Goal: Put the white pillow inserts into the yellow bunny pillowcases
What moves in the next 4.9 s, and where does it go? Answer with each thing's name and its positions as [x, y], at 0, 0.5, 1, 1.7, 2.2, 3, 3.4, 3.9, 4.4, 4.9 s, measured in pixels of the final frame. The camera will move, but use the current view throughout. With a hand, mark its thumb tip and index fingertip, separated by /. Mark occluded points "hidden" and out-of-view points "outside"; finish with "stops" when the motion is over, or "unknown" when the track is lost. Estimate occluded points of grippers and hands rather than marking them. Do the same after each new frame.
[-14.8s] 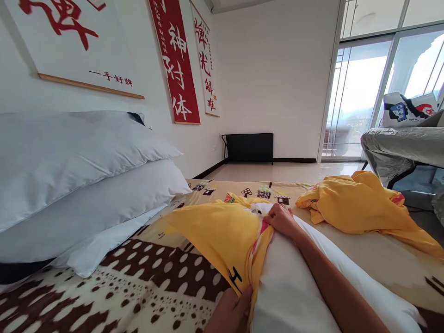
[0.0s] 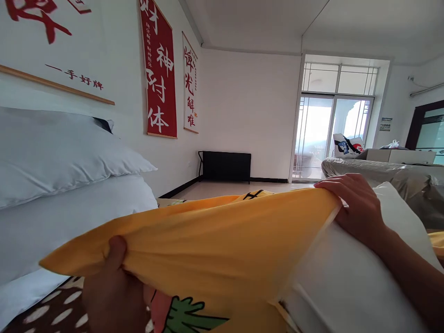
white pillow insert: [354, 273] [327, 281] [319, 266] [318, 273] [326, 261] [320, 269] [316, 271] [317, 248] [326, 251] [310, 267]
yellow bunny pillowcase: [215, 254] [204, 260] [200, 266] [230, 256] [218, 237] [222, 246] [221, 243] [219, 213] [226, 262] [223, 267]
right hand: [333, 193]/[321, 191] [267, 251]/[266, 256] [247, 291]/[250, 275] [265, 226]/[262, 229] [259, 246]/[257, 248] [272, 216]/[270, 211] [278, 212]/[276, 214] [296, 201]/[290, 203] [290, 258]/[277, 237] [296, 216]/[288, 210]

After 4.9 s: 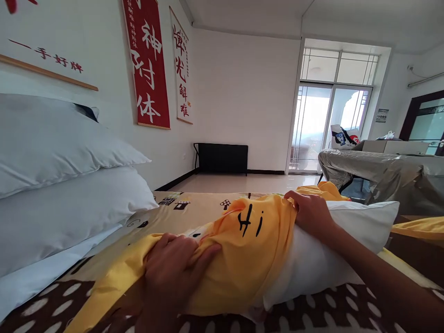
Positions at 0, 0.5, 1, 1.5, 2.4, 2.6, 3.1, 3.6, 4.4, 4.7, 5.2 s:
white pillow insert: [312, 254] [292, 266] [301, 258] [319, 239] [300, 250] [294, 243] [290, 247] [302, 213] [291, 224] [269, 250] [255, 256]
yellow bunny pillowcase: [225, 257] [199, 256] [190, 242] [206, 244] [203, 244] [204, 236] [204, 237] [207, 191] [210, 162] [202, 164] [216, 177]
left hand: [208, 240]/[187, 271] [161, 225]/[150, 236] [256, 247]/[261, 232] [257, 259]/[266, 256] [257, 253]/[265, 257] [255, 247]/[261, 247] [256, 255]/[260, 257] [242, 261]/[237, 268] [241, 236]/[241, 240] [217, 240]/[222, 255] [209, 223]/[204, 227]
right hand: [296, 206]/[288, 200] [302, 204]/[293, 196] [299, 211]/[293, 217] [276, 238]/[279, 241] [269, 236]/[267, 238] [275, 223]/[265, 220] [252, 212]/[260, 205] [264, 159]/[275, 162] unknown

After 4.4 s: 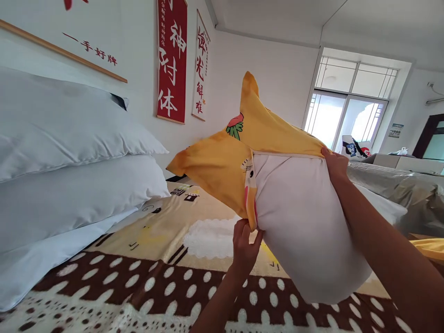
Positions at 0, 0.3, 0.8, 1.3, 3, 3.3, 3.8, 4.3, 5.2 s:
white pillow insert: [305, 222] [287, 240] [269, 246] [289, 242] [272, 266] [292, 262] [307, 253] stops
yellow bunny pillowcase: [232, 157] [228, 158] [236, 172] [242, 162] [263, 220] [273, 214] [277, 216] [273, 227] [276, 227]
left hand: [256, 229]/[255, 232] [237, 228]/[242, 241] [226, 213]/[222, 216] [246, 223]/[246, 213] [228, 231]/[227, 224] [271, 252]/[283, 229] [226, 214]/[223, 225] [226, 229]/[224, 242] [247, 218]/[244, 219]

